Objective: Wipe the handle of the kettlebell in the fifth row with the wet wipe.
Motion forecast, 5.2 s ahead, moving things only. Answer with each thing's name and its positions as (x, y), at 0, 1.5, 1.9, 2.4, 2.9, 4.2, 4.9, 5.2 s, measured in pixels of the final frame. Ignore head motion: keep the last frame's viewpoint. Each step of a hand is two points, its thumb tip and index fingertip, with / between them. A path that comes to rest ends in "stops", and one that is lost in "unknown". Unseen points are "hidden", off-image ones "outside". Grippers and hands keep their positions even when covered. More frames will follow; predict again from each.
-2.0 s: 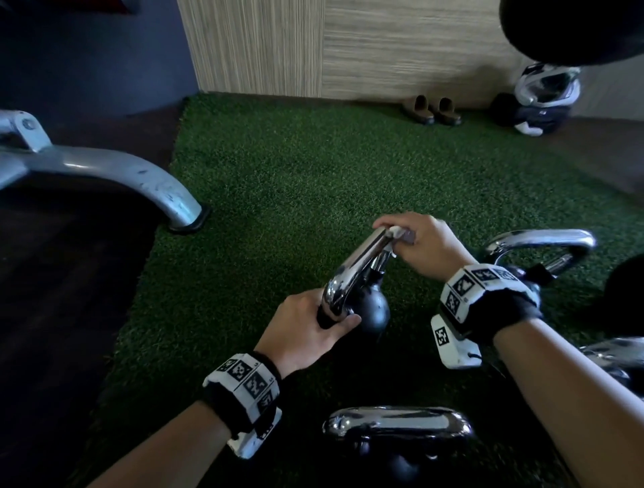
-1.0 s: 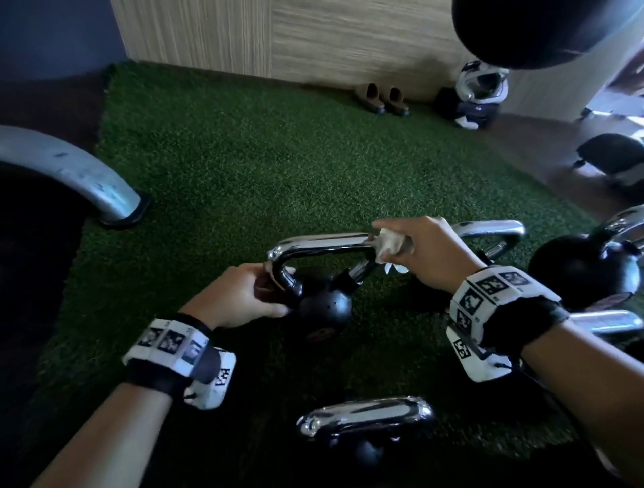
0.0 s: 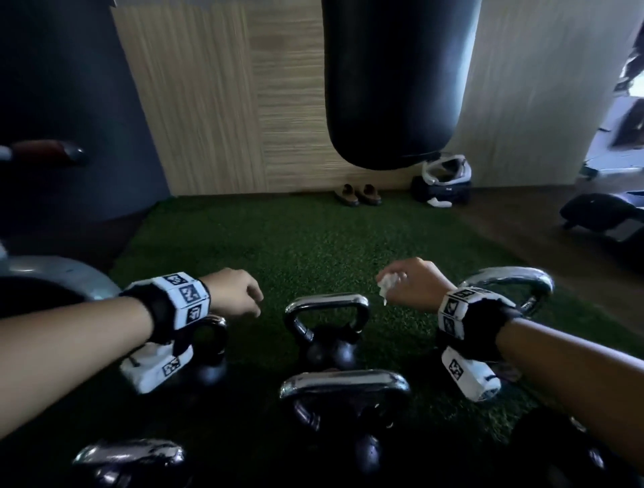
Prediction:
white wet wipe: (388, 284) (370, 304) (370, 327) (395, 302) (347, 280) (296, 301) (295, 338) (298, 335)
left hand: (258, 314)/(261, 302) (330, 356)/(294, 345) (332, 355)/(305, 348) (269, 318)/(276, 319) (340, 268)/(347, 278) (296, 299)/(296, 289) (296, 335)/(302, 342) (303, 323)/(298, 337)
right hand: (385, 290)/(377, 286) (370, 300)/(363, 298) (369, 326)/(366, 325) (398, 298)/(391, 293) (361, 283)/(361, 276) (343, 342)/(350, 329) (342, 341)/(350, 328) (368, 351)/(362, 344)

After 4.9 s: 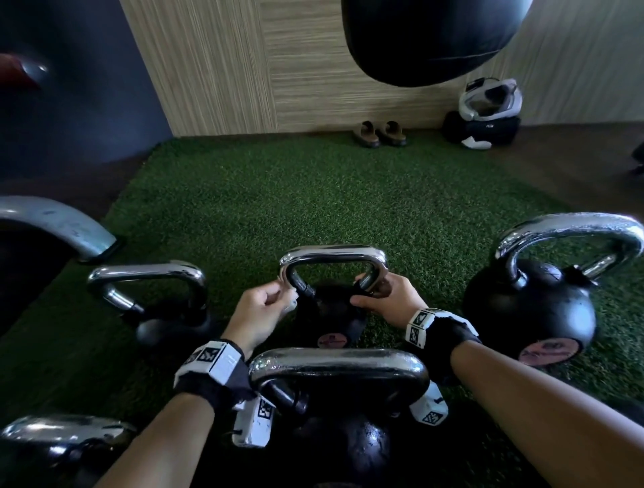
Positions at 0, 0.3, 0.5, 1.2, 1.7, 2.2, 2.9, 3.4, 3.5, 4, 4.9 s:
white wet wipe: (289, 296) (293, 292) (307, 279) (322, 258) (328, 243) (323, 278) (326, 328) (301, 244) (312, 228) (342, 222) (352, 255)
black kettlebell with chrome handle: (332, 298) (333, 295) (337, 291) (337, 291) (339, 293) (339, 293) (341, 291) (339, 293) (339, 293) (339, 293) (340, 284)
left hand: (291, 292)/(297, 300) (299, 278)/(294, 294) (315, 263)/(306, 277) (320, 245)/(322, 256) (329, 238)/(327, 233) (327, 272)/(323, 266) (331, 325)/(331, 319) (306, 236)/(295, 230) (314, 217)/(303, 216) (328, 207)/(338, 217) (343, 330)/(349, 301)
right hand: (346, 301)/(357, 285) (378, 314)/(371, 306) (380, 309)/(366, 310) (338, 297)/(344, 276) (343, 298)/(346, 277) (340, 297)/(344, 280) (344, 298)/(345, 282) (349, 243)/(346, 228) (334, 244)/(330, 221) (340, 227)/(345, 212) (351, 249)/(354, 247)

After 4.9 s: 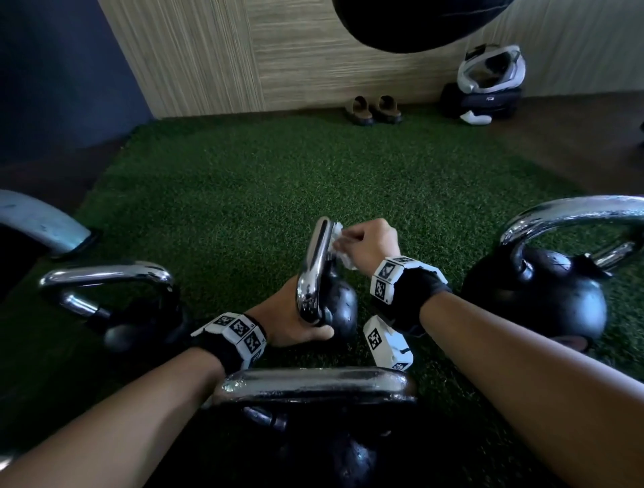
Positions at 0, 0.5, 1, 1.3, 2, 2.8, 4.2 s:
white wet wipe: (340, 248) (340, 231) (330, 227) (328, 244) (337, 288) (322, 289) (328, 255)
left hand: (331, 330)/(337, 299) (342, 336)/(342, 287) (342, 325)/(339, 276) (338, 319)/(341, 276) (334, 331)/(341, 303) (334, 336)/(337, 311) (338, 341)/(327, 318)
right hand: (339, 241)/(342, 238) (340, 226)/(335, 218) (335, 224)/(329, 213) (328, 244)/(325, 234) (327, 293)/(323, 280) (317, 289)/(321, 294) (334, 238)/(336, 247)

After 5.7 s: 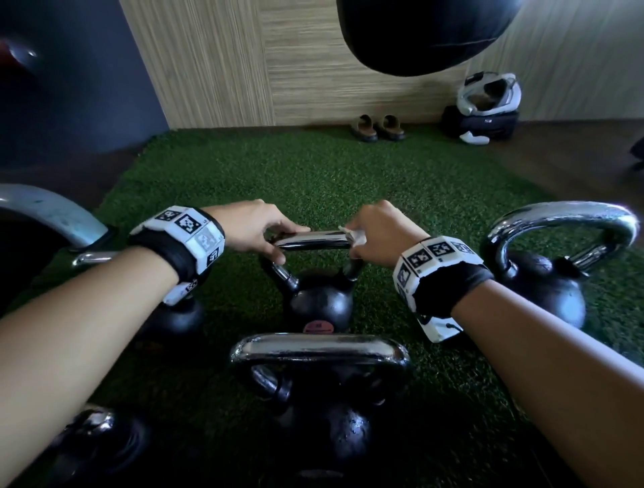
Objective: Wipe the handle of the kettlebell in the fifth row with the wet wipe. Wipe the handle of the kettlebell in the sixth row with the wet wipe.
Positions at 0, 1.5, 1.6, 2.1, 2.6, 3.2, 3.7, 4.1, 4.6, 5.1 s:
white wet wipe: (355, 237) (347, 340) (347, 342) (417, 368) (396, 411) (363, 249) (292, 299) (312, 352) (269, 348) (228, 351)
black kettlebell with chrome handle: (317, 283) (287, 313) stops
black kettlebell with chrome handle: (321, 405) (318, 409) (318, 411) (319, 416) (317, 418) (309, 434) (309, 434) (309, 434) (316, 425) (312, 419)
left hand: (284, 262)/(310, 227) (310, 452)/(302, 355) (311, 451)/(301, 353) (311, 451)/(301, 354) (311, 444)/(300, 354) (235, 275)/(246, 253) (288, 299)/(310, 274) (315, 346)/(324, 329) (258, 348)/(271, 323) (221, 352)/(233, 333)
right hand: (354, 250)/(351, 240) (341, 348)/(329, 332) (345, 349)/(333, 334) (412, 362)/(400, 350) (389, 408)/(394, 390) (361, 271)/(370, 249) (309, 309)/(314, 262) (411, 382)/(388, 347) (351, 416)/(366, 381) (355, 418)/(361, 381)

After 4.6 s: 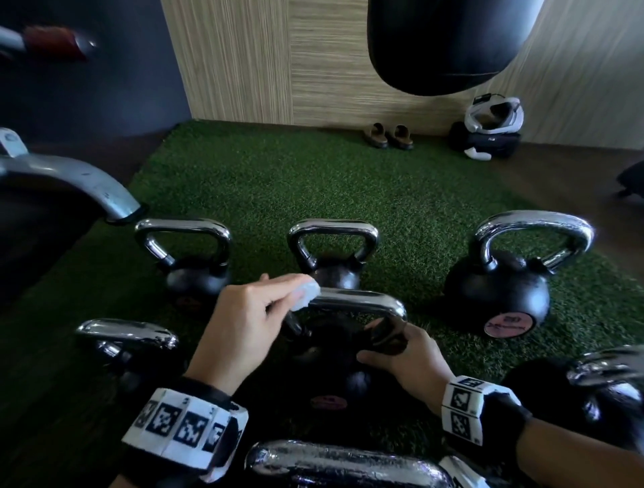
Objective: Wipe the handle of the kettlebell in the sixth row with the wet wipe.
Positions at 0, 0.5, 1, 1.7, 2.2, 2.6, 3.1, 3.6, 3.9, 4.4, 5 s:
white wet wipe: (305, 294) (269, 299) (277, 329) (318, 294) (318, 276) (327, 270) (326, 334) (332, 376) (327, 374) (313, 257) (361, 263)
black kettlebell with chrome handle: (336, 350) (332, 347) (329, 347) (334, 329) stops
left hand: (297, 293)/(307, 276) (263, 300)/(274, 285) (286, 333)/(286, 344) (319, 297)/(322, 290) (326, 270)/(320, 262) (328, 272)/(330, 260) (330, 338)/(325, 327) (339, 379)/(334, 369) (332, 381)/(329, 371) (303, 260)/(306, 249) (307, 351)/(314, 286)
right hand: (357, 359)/(370, 336) (359, 361)/(365, 335) (360, 365)/(364, 335) (343, 352)/(340, 316) (336, 352)/(338, 323) (337, 350)/(337, 317) (340, 351)/(336, 315) (337, 349)/(340, 318) (337, 348)/(338, 321) (333, 268)/(328, 238) (361, 263)/(365, 251)

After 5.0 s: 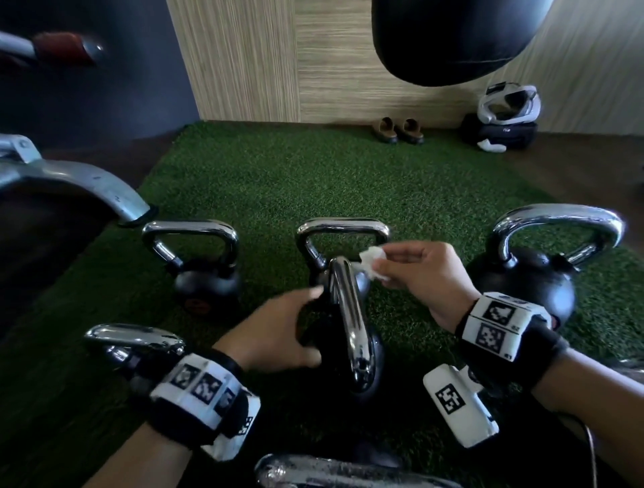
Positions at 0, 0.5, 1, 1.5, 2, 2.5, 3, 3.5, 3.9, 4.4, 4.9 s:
white wet wipe: (371, 263) (359, 295) (359, 285) (356, 257) (345, 278) (346, 305) (343, 345) (329, 352) (336, 318) (329, 294) (363, 281)
black kettlebell with chrome handle: (347, 334) (346, 331) (348, 329) (345, 326) (346, 317) (341, 313) (344, 326) stops
left hand: (317, 355)/(323, 287) (364, 389)/(340, 305) (361, 391)/(356, 301) (357, 383)/(353, 308) (348, 370)/(354, 304) (348, 362)/(357, 318) (346, 392)/(367, 320) (350, 388)/(363, 341) (346, 392)/(358, 318) (348, 391)/(360, 302) (351, 391)/(354, 300)
right hand: (371, 263)/(375, 250) (348, 292)/(353, 285) (353, 285)/(355, 275) (364, 268)/(360, 251) (357, 293)/(348, 276) (340, 316)/(348, 299) (345, 346)/(334, 332) (339, 356)/(332, 346) (345, 325)/(326, 306) (343, 308)/(356, 297) (352, 278)/(365, 276)

